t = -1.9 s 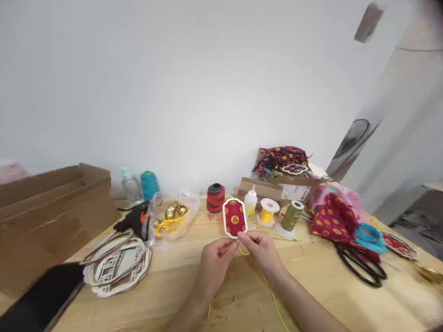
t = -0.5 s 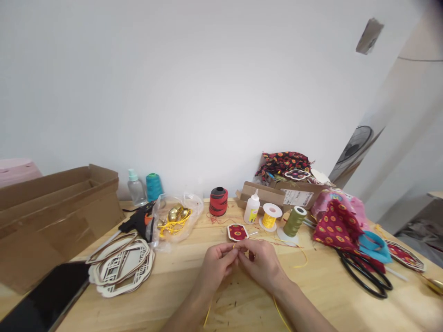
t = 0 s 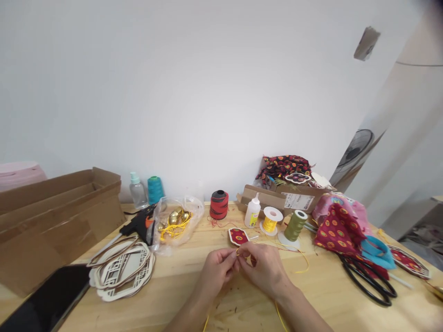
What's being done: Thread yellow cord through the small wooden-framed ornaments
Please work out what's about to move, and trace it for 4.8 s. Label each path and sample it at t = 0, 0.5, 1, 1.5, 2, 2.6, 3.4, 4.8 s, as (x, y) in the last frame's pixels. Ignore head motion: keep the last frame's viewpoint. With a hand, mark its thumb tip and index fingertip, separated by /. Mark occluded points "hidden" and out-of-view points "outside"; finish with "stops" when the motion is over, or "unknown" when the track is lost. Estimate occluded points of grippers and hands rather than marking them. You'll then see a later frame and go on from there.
left hand: (244, 250)/(241, 267) (240, 250)/(243, 253) (236, 247)/(233, 241) (237, 248)/(235, 235) (239, 251)/(238, 238) (237, 251)/(236, 239) (235, 246)/(230, 236) (236, 242)/(238, 248)
right hand: (245, 257)/(239, 257) (242, 252)/(240, 255) (241, 253)/(238, 255) (240, 251)/(240, 254) (244, 253)/(241, 258) (238, 250)/(243, 256) (253, 239)/(253, 262) (237, 244)/(234, 251)

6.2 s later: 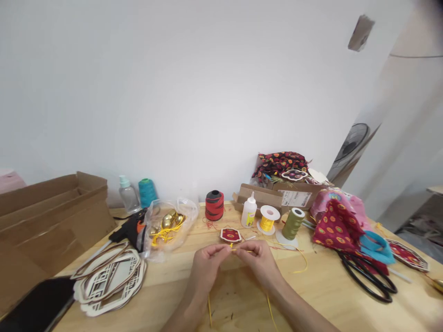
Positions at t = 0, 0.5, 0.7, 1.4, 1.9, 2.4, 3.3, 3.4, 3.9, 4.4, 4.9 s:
small wooden-framed red fabric ornament: (230, 235) (229, 235) (229, 232) (228, 235) (226, 234) (225, 235) (228, 237) (228, 238) (231, 238) (235, 227) (238, 228)
left hand: (230, 246)/(231, 248) (234, 251)/(237, 253) (232, 251)/(236, 255) (232, 249)/(236, 251) (229, 245)/(231, 249) (228, 243)/(228, 252) (228, 245)/(228, 253) (228, 246)/(228, 254) (235, 250)/(237, 257) (236, 251)/(241, 260) (235, 251)/(237, 251)
right hand: (235, 249)/(231, 253) (233, 245)/(240, 260) (234, 246)/(244, 259) (234, 249)/(237, 265) (233, 249)/(233, 264) (237, 245)/(238, 263) (239, 242)/(237, 250) (237, 244)/(236, 253) (234, 246)/(233, 256) (239, 244)/(248, 258) (239, 244)/(242, 256)

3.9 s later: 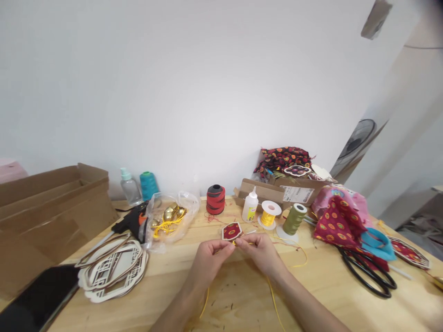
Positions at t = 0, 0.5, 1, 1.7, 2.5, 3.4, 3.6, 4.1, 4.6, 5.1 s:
small wooden-framed red fabric ornament: (232, 231) (236, 221) (239, 222) (237, 219) (236, 228) (239, 231) stops
left hand: (236, 244)/(237, 250) (237, 245)/(241, 253) (236, 245)/(238, 245) (235, 243)/(241, 240) (234, 241)/(240, 245) (241, 249)/(245, 261) (241, 248)/(245, 261) (240, 248)/(244, 261) (241, 250)/(241, 267) (233, 248)/(232, 262)
right hand: (235, 240)/(234, 249) (241, 238)/(249, 251) (240, 238)/(242, 250) (239, 234)/(244, 244) (237, 236)/(239, 249) (238, 241)/(235, 246) (238, 240)/(236, 246) (240, 236)/(240, 244) (245, 230)/(248, 243) (236, 248)/(230, 248)

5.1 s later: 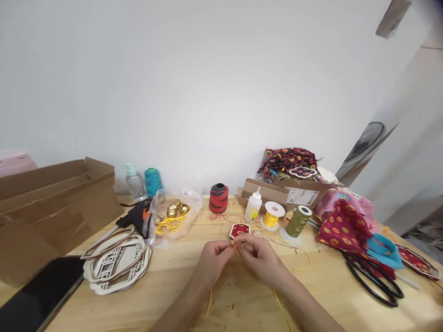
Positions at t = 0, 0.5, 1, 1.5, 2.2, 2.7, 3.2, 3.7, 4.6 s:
length of yellow cord: (235, 246) (236, 242) (234, 243) (234, 243) (237, 245) (239, 252) (240, 253) (239, 250) (241, 239)
left hand: (236, 247)/(235, 262) (239, 240)/(237, 257) (237, 243)/(238, 243) (233, 241)/(230, 229) (237, 245)/(234, 229) (236, 248)/(234, 234) (237, 250)/(236, 238) (236, 248)/(235, 240) (240, 239)/(240, 245)
right hand: (239, 248)/(232, 247) (242, 245)/(236, 249) (241, 244)/(238, 249) (240, 246)/(237, 249) (243, 245)/(235, 244) (268, 238)/(263, 238) unknown

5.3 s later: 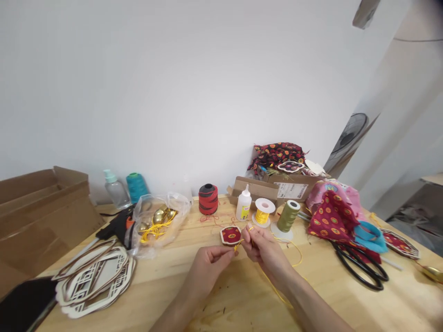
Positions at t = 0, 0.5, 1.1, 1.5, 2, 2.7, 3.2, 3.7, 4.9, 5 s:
left hand: (237, 251)/(241, 257) (237, 255)/(243, 256) (232, 249)/(239, 246) (235, 253)/(243, 249) (234, 253)/(242, 253) (235, 254)/(239, 270) (233, 255)/(229, 273) (234, 253)/(236, 269) (231, 252)/(236, 260) (231, 252)/(236, 258)
right hand: (247, 225)/(248, 242) (243, 233)/(240, 251) (230, 252)/(236, 265) (233, 251)/(239, 260) (237, 242)/(238, 254) (232, 243)/(230, 252) (232, 244)/(229, 251) (232, 243)/(229, 249) (237, 232)/(248, 248) (238, 233)/(247, 248)

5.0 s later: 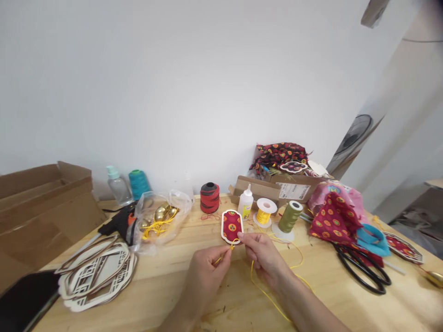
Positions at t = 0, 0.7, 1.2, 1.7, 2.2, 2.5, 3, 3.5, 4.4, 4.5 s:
small wooden-framed red fabric ornament: (232, 227) (233, 226) (232, 233) (233, 233) (231, 232) (231, 232) (235, 231) (235, 232) (233, 237) (234, 237)
length of yellow cord: (233, 245) (234, 244) (233, 247) (234, 247) (227, 248) (224, 247) (228, 244) (228, 245) (233, 258) (234, 259)
left hand: (233, 251)/(237, 257) (232, 249)/(237, 247) (231, 251)/(238, 249) (232, 252)/(236, 261) (231, 254)/(238, 253) (228, 243)/(230, 262) (229, 246)/(234, 250) (228, 248)/(227, 237) (229, 257)/(231, 247) (228, 256)/(231, 251)
right hand: (239, 232)/(248, 247) (241, 231)/(251, 247) (238, 232)/(243, 253) (245, 229)/(239, 237) (231, 257)/(220, 248) (235, 255)/(221, 245) (235, 249)/(226, 247) (236, 250)/(230, 259) unknown

